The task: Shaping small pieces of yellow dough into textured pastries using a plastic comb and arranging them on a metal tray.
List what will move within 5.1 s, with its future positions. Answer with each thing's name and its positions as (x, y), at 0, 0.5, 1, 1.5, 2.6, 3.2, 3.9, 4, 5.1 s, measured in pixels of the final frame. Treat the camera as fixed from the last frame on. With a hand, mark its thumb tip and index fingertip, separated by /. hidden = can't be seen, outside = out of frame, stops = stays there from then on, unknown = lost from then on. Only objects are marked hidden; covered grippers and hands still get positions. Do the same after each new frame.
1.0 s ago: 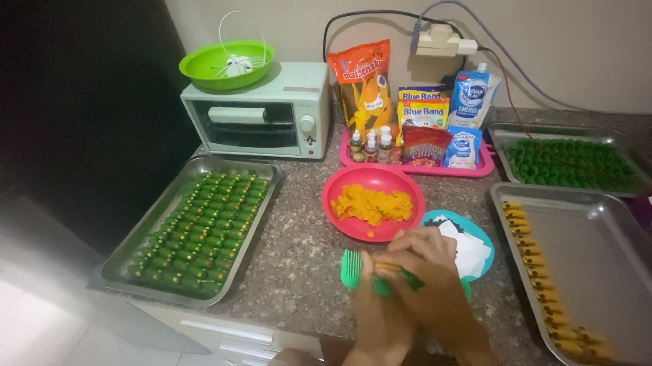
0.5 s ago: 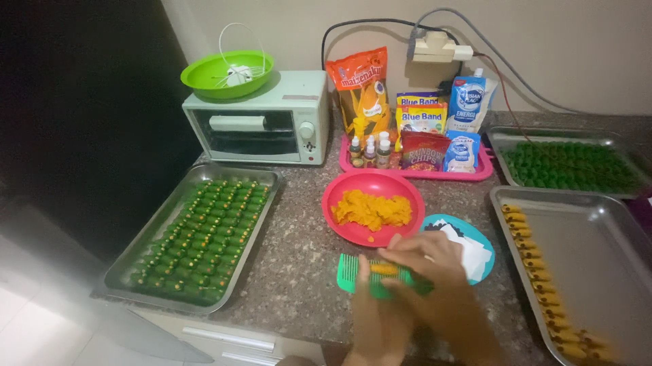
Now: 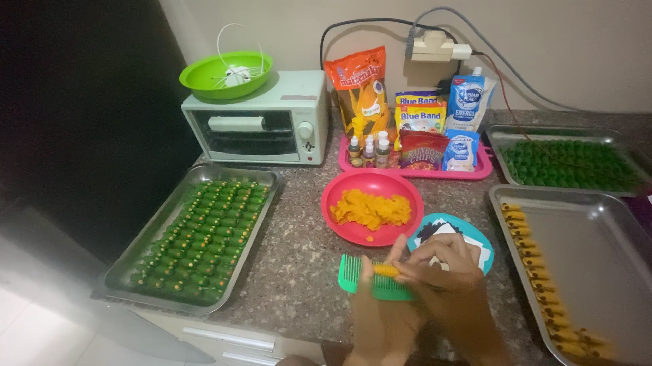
green plastic comb: (397, 285) (393, 285) (371, 270) (367, 234) (397, 256) (398, 260) (374, 248) (372, 250) (382, 251)
small yellow dough roll: (385, 270) (377, 271) (349, 256) (347, 221) (381, 242) (382, 247) (354, 239) (353, 239) (368, 239)
left hand: (363, 255)/(404, 236) (356, 259)/(397, 238) (327, 245)/(377, 228) (328, 211)/(370, 199) (365, 231)/(408, 216) (363, 235)/(407, 219) (336, 228)/(376, 210) (335, 227)/(375, 209) (347, 229)/(386, 211)
right hand: (395, 275)/(395, 270) (396, 285)/(395, 262) (454, 244)/(448, 244) (453, 253)/(448, 250) (404, 242)/(406, 242) (393, 253)/(393, 240) (466, 243)/(455, 243) (467, 250)/(455, 251) (392, 252)/(396, 251)

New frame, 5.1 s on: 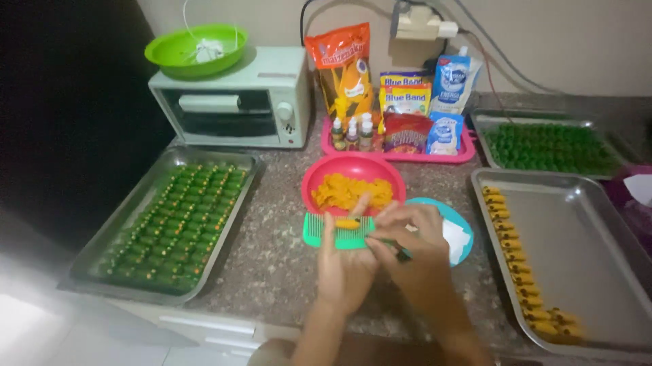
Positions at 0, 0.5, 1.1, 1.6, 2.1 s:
green plastic comb: (362, 236) (365, 241) (369, 247) (365, 242) (370, 271)
small yellow dough roll: (347, 224) (352, 230) (357, 233) (351, 229) (360, 240)
left hand: (326, 213)/(367, 195) (332, 218)/(375, 200) (339, 220)/(382, 205) (332, 217)/(376, 203) (333, 214)/(387, 220)
right hand: (371, 237)/(375, 236) (362, 238)/(369, 239) (365, 241)/(366, 228) (362, 235)/(362, 223) (376, 235)/(351, 231)

